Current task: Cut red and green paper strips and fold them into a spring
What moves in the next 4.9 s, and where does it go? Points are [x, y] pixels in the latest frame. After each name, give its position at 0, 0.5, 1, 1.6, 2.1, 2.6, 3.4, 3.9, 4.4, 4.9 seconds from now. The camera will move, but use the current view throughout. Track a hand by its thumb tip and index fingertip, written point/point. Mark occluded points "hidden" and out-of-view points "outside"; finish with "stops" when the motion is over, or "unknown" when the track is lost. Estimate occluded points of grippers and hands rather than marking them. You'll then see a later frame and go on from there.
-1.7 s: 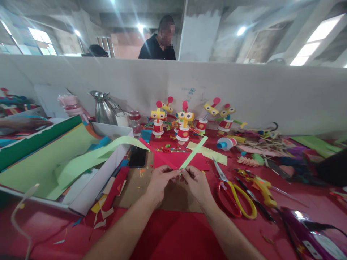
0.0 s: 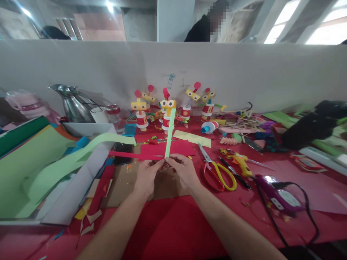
light green paper strip: [170, 134] [169, 133] [159, 134] [172, 133] [172, 133] [167, 134] [160, 134] [148, 139] [146, 147] [145, 149]
red paper strip: [136, 156] [135, 156] [139, 156] [134, 157] [136, 165] [138, 168] [184, 154] [185, 150] [183, 144] [178, 143]

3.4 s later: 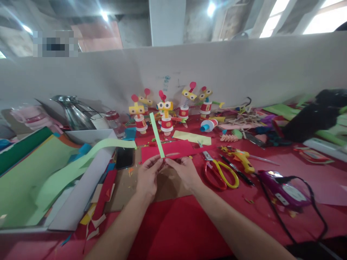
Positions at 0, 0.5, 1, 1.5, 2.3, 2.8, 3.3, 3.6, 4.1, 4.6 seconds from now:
light green paper strip: [157, 136] [146, 142] [145, 150] [144, 152] [137, 159] [134, 163] [135, 162] [134, 164] [134, 162] [134, 159]
red paper strip: [183, 155] [183, 150] [181, 144] [176, 144] [161, 138] [160, 138] [162, 139] [160, 139] [162, 138] [167, 138]
left hand: [163, 160]/[160, 156] [163, 159]/[161, 160] [165, 163]/[165, 164] [167, 163]/[166, 164] [162, 160]/[162, 159] stops
right hand: [166, 159]/[164, 158] [165, 160]/[165, 163] [166, 160]/[168, 163] [167, 155]/[170, 163] [167, 162]/[162, 159] [168, 161]/[162, 159] [166, 163]/[161, 163] stops

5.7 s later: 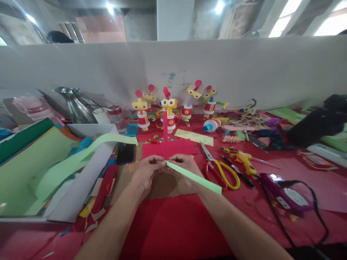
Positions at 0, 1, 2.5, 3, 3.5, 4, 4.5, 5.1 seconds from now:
light green paper strip: [192, 177] [190, 155] [182, 145] [170, 139] [164, 136] [171, 140] [169, 138] [167, 135]
red paper strip: [165, 136] [159, 135] [148, 144] [147, 152] [141, 154] [141, 152] [139, 154] [143, 163]

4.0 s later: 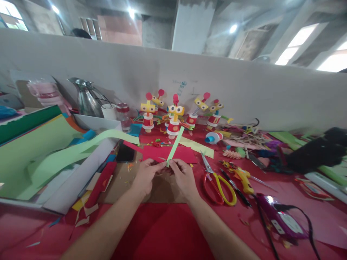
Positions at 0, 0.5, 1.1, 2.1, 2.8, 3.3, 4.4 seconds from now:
light green paper strip: [175, 146] [174, 143] [171, 140] [166, 140] [159, 140] [157, 147] [152, 145]
red paper strip: [144, 152] [142, 155] [144, 164] [177, 176] [191, 156] [186, 153] [187, 149]

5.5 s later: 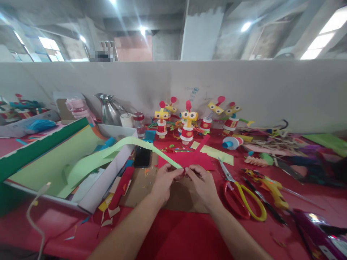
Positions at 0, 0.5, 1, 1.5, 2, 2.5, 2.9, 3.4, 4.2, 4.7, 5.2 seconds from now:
light green paper strip: [164, 157] [160, 161] [162, 162] [161, 162] [161, 163] [170, 174] [206, 182] [204, 166] [199, 160] [185, 148] [192, 149]
red paper strip: [197, 152] [190, 149] [191, 150] [190, 149] [189, 147] [188, 148] [184, 148] [177, 148] [171, 153] [163, 159] [162, 159]

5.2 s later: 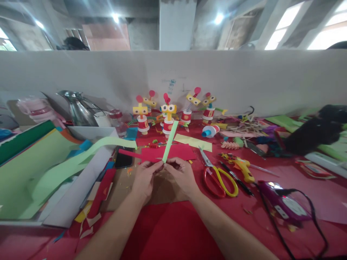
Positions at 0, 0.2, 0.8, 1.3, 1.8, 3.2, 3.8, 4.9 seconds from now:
red paper strip: [140, 157] [142, 154] [140, 155] [142, 157] [142, 157] [142, 159] [141, 158] [180, 176]

